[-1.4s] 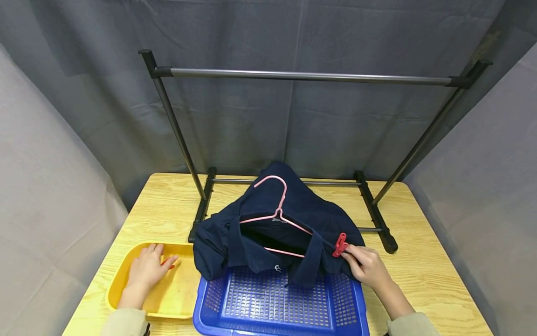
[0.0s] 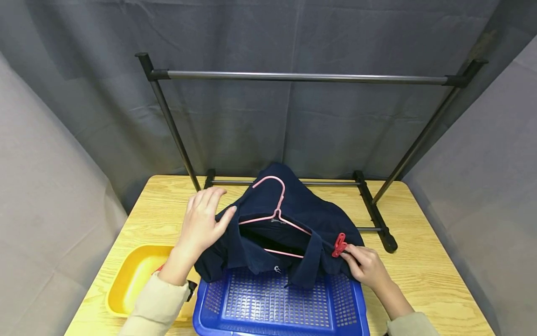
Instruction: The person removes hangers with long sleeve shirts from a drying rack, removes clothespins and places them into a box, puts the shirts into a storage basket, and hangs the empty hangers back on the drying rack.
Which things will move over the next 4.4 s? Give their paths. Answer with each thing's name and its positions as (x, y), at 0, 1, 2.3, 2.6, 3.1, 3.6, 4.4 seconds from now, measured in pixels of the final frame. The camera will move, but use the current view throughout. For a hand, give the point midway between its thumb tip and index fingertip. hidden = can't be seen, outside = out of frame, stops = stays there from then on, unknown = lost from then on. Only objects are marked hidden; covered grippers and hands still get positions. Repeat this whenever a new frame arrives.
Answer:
red clothespin: (340, 245) (340, 245) (341, 243) (341, 242) (340, 244) (339, 246) (342, 225)
left hand: (238, 200) (319, 218) (348, 235) (349, 236) (349, 238) (348, 238) (348, 222)

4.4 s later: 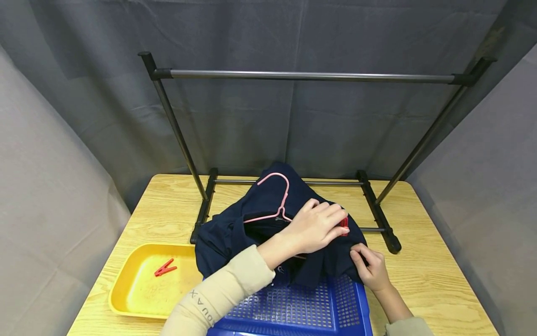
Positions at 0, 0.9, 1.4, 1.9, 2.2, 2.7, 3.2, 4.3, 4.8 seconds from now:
red clothespin: (345, 225) (315, 209) (286, 200) (256, 198) (233, 198) (200, 210) (186, 230) (185, 260) (185, 264)
navy blue collared shirt: (279, 227) (290, 243) (281, 232) stops
left hand: (351, 222) (322, 206) (294, 198) (263, 195) (242, 196) (210, 207) (199, 226) (200, 253) (201, 254)

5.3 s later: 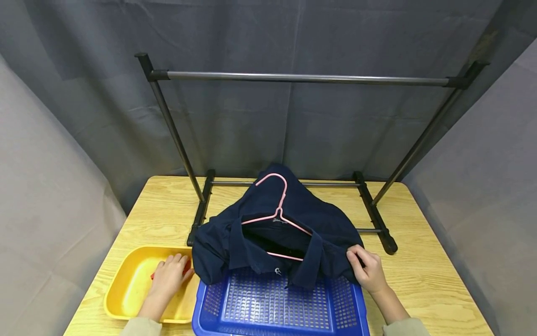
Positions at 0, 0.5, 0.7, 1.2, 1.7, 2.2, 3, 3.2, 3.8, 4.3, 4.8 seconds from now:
pink clothes hanger: (279, 212) (279, 212) (279, 212) (279, 212) (279, 212) (279, 212) (278, 211) (280, 210) (282, 208) (285, 203) (287, 204)
left hand: (201, 260) (201, 262) (201, 262) (199, 257) (197, 229) (231, 222) (256, 220) (263, 218) (273, 216) (275, 210) (277, 210)
right hand: (353, 252) (353, 252) (353, 252) (353, 252) (353, 251) (353, 252) (353, 252) (354, 252) (349, 248) (332, 231) (327, 227)

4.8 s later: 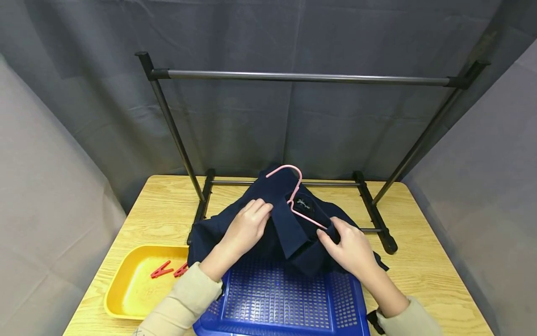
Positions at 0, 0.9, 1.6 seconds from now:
left hand: (279, 209) (272, 201) (270, 199)
right hand: (329, 226) (349, 223) (352, 223)

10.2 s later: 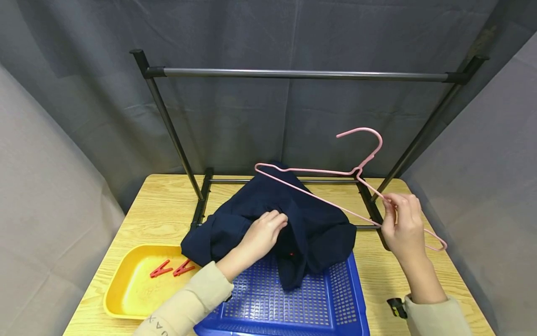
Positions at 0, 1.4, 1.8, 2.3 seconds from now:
left hand: (294, 222) (303, 267) (303, 269) (294, 252)

